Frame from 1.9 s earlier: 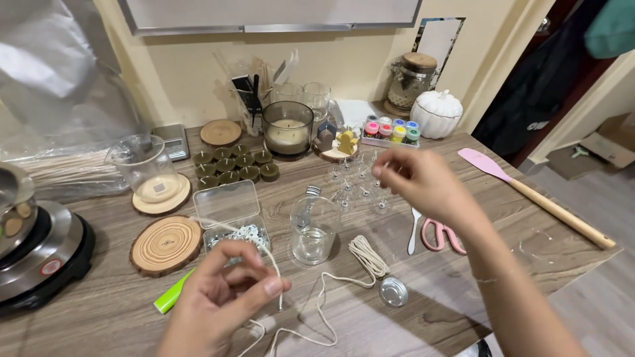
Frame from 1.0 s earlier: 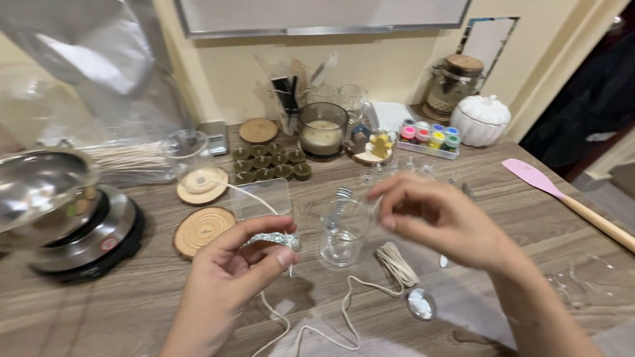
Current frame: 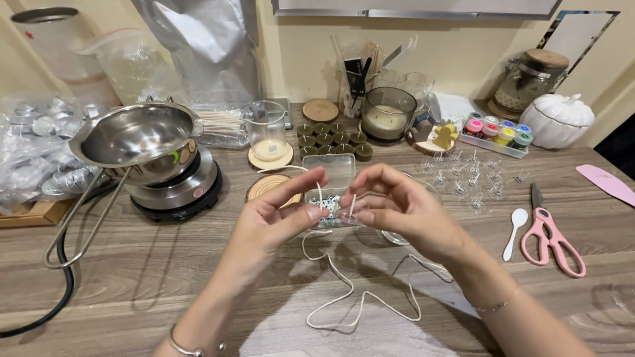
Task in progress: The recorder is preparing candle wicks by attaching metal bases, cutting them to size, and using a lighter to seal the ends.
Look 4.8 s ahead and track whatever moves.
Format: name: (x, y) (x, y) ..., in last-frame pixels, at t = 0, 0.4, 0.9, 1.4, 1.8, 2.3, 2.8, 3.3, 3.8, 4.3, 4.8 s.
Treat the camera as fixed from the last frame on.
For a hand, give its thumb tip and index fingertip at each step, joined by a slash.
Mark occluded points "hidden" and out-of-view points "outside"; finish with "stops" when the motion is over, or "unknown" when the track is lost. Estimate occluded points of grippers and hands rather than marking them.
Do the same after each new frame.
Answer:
length of white wick: (303, 170) (318, 183) (322, 190) (323, 192) (322, 199) (318, 206) (314, 199) (308, 197) (295, 176) (281, 179) (284, 188)
clear tealight cup with wick: (348, 214) (347, 214) (349, 211) (346, 214) (345, 215) (343, 219) (342, 220) (448, 176) (437, 182) (434, 189) (431, 195)
left hand: (317, 211)/(320, 172) (316, 212)/(318, 168) (321, 222)/(323, 178) (322, 222)/(323, 178) (318, 216)/(324, 187) (312, 210)/(321, 195) (310, 208)/(318, 187) (305, 207)/(311, 192) (292, 202)/(299, 189) (273, 208)/(281, 195) (279, 218)/(284, 198)
right hand: (365, 216)/(357, 188) (363, 215)/(352, 188) (367, 209)/(357, 186) (363, 214)/(353, 189) (363, 214)/(354, 190) (361, 216)/(350, 193) (361, 219)/(348, 195) (452, 181)/(459, 163) (437, 192)/(444, 173) (417, 236)/(414, 214) (531, 239)/(563, 232)

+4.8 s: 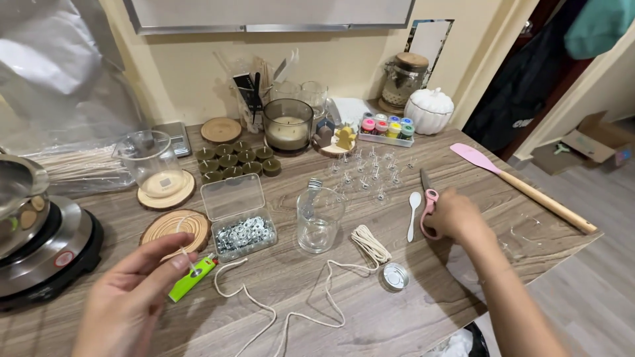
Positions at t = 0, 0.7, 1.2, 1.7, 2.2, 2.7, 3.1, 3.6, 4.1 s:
length of white wick: (180, 228) (195, 259) (199, 275) (220, 267) (219, 270) (218, 266) (224, 266) (224, 268) (216, 269)
pink-handled scissors: (431, 201) (330, 270) (303, 305) (251, 319) (242, 319) (238, 323) stops
left hand: (178, 263)/(184, 238) (190, 278)/(204, 244) (188, 301)/(212, 254) (192, 316)/(223, 272) (190, 321)/(223, 274) (193, 322)/(225, 277) (198, 325)/(228, 279) (198, 325)/(230, 279) (194, 327)/(226, 276)
right hand: (429, 216)/(449, 204) (340, 293)/(328, 269) (320, 332)/(311, 306) (276, 346)/(270, 326) (274, 345)/(264, 326) (272, 346)/(259, 325) (272, 343)/(261, 323) (272, 342)/(261, 322) (278, 346)/(268, 321)

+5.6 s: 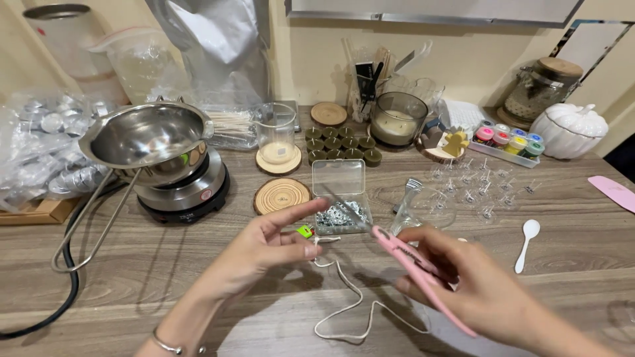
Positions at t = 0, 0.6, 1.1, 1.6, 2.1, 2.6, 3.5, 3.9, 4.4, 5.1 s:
length of white wick: (316, 230) (306, 184) (321, 186) (338, 191) (275, 167) (244, 143) (324, 238) (371, 205) (376, 209) (370, 215)
pink-handled scissors: (399, 251) (401, 288) (408, 302) stops
short wick with metal base: (316, 250) (314, 243) (330, 254) (318, 248) (307, 244) (256, 250) hidden hidden (247, 247) (247, 247)
left hand: (313, 253)/(325, 205) (313, 248)/(317, 193) (331, 259)/(336, 201) (337, 269)/(350, 213) (279, 206)/(287, 174) (260, 193)/(265, 161) (319, 242)/(316, 226) (325, 218)/(326, 212) (334, 209)/(327, 210) (334, 220)/(321, 220)
right hand: (397, 289)/(395, 252) (422, 311)/(417, 282) (345, 259)/(336, 233) (342, 265)/(339, 260) (308, 238)/(308, 238) (253, 241)/(258, 241) (335, 245)/(330, 231) (376, 210)/(365, 202) (383, 214)/(373, 203) (382, 217)/(370, 209)

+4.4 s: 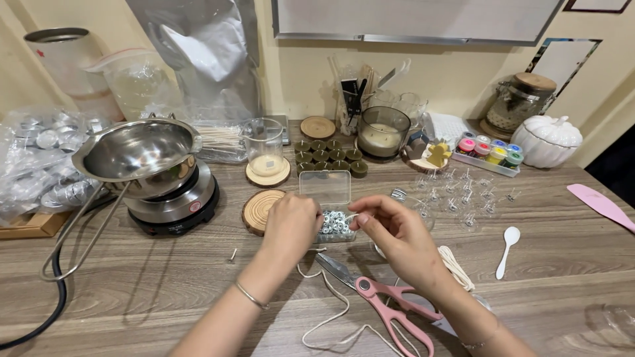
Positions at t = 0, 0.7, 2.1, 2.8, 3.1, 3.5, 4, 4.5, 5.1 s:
length of white wick: (353, 216) (348, 222) (352, 225) (353, 220) (352, 222) (353, 218) (370, 221) (361, 226) (345, 224)
small metal wick base: hidden hidden hidden hidden hidden (328, 209) (340, 217) stops
left hand: (317, 217)/(311, 218) (317, 228)/(305, 228) (318, 213)/(322, 210) (316, 235)/(313, 223) (313, 232)/(308, 226) (327, 214)/(328, 207) (331, 222)/(340, 211) (330, 223)/(336, 209) (332, 228)/(339, 213)
right hand: (360, 220)/(351, 210) (359, 224)/(348, 215) (362, 228)/(350, 217) (360, 225)/(353, 214) (356, 226)/(351, 218) (357, 224)/(352, 219) (355, 221)/(355, 215) (350, 224)/(351, 217) (353, 231)/(353, 219)

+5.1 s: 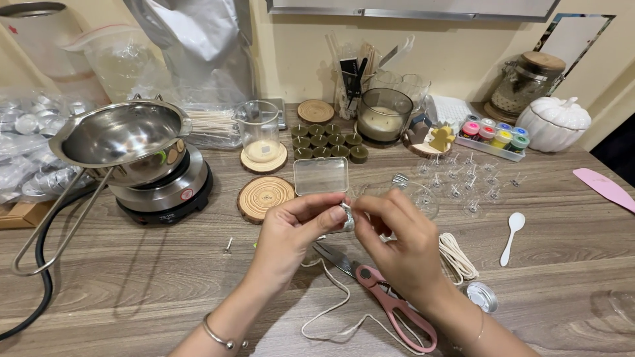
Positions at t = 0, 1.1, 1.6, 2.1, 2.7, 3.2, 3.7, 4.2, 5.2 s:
length of white wick: (349, 209) (351, 217) (383, 219) (380, 198) (375, 198) (386, 202) (388, 216) (375, 205) (345, 213)
small metal wick base: (343, 206) (346, 208) (345, 204) (339, 200) (345, 209) (350, 208) (356, 217) (377, 205) (370, 205)
left hand: (335, 213)/(343, 198) (336, 214)/(341, 197) (334, 211)/(344, 196) (328, 206)/(337, 191) (339, 217)/(345, 200) (340, 218)/(348, 201) (345, 219)/(342, 188) (331, 212)/(333, 186) (349, 225)/(352, 206)
right hand: (358, 217)/(358, 203) (354, 224)/(349, 221) (383, 194)/(373, 182) (381, 206)/(375, 185) (373, 210)/(363, 196) (373, 209)/(362, 197) (361, 227)/(349, 210) (378, 216)/(371, 199) (371, 216)/(366, 197)

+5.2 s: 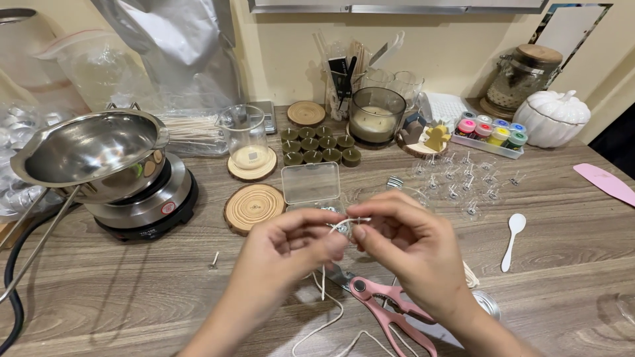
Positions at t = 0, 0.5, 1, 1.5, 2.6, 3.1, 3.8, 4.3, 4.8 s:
length of white wick: (332, 230) (318, 242) (325, 238) (328, 226) (290, 244) (175, 271) (193, 261) (201, 278) (199, 279)
pink-handled scissors: (375, 297) (375, 297) (375, 297) (375, 297) (375, 297) (373, 296) (278, 317) (246, 308) (241, 304)
small metal wick base: (358, 220) (349, 232) (354, 226) (360, 218) (313, 225) (205, 248) (216, 236) (229, 258) (226, 264)
left hand: (336, 244)/(341, 221) (335, 242)/(331, 240) (330, 235)/(333, 236) (331, 236)/(333, 222) (308, 233)/(307, 225) (174, 271)/(172, 262) (190, 264)/(193, 267) (202, 284)/(203, 280) (204, 278)/(206, 273)
right hand: (360, 233)/(354, 212) (350, 247)/(343, 227) (353, 240)/(346, 220) (362, 233)/(354, 213) (357, 240)/(356, 205) (401, 324)/(397, 280) (274, 354)/(278, 338) (230, 329)/(248, 325) (228, 319)/(241, 321)

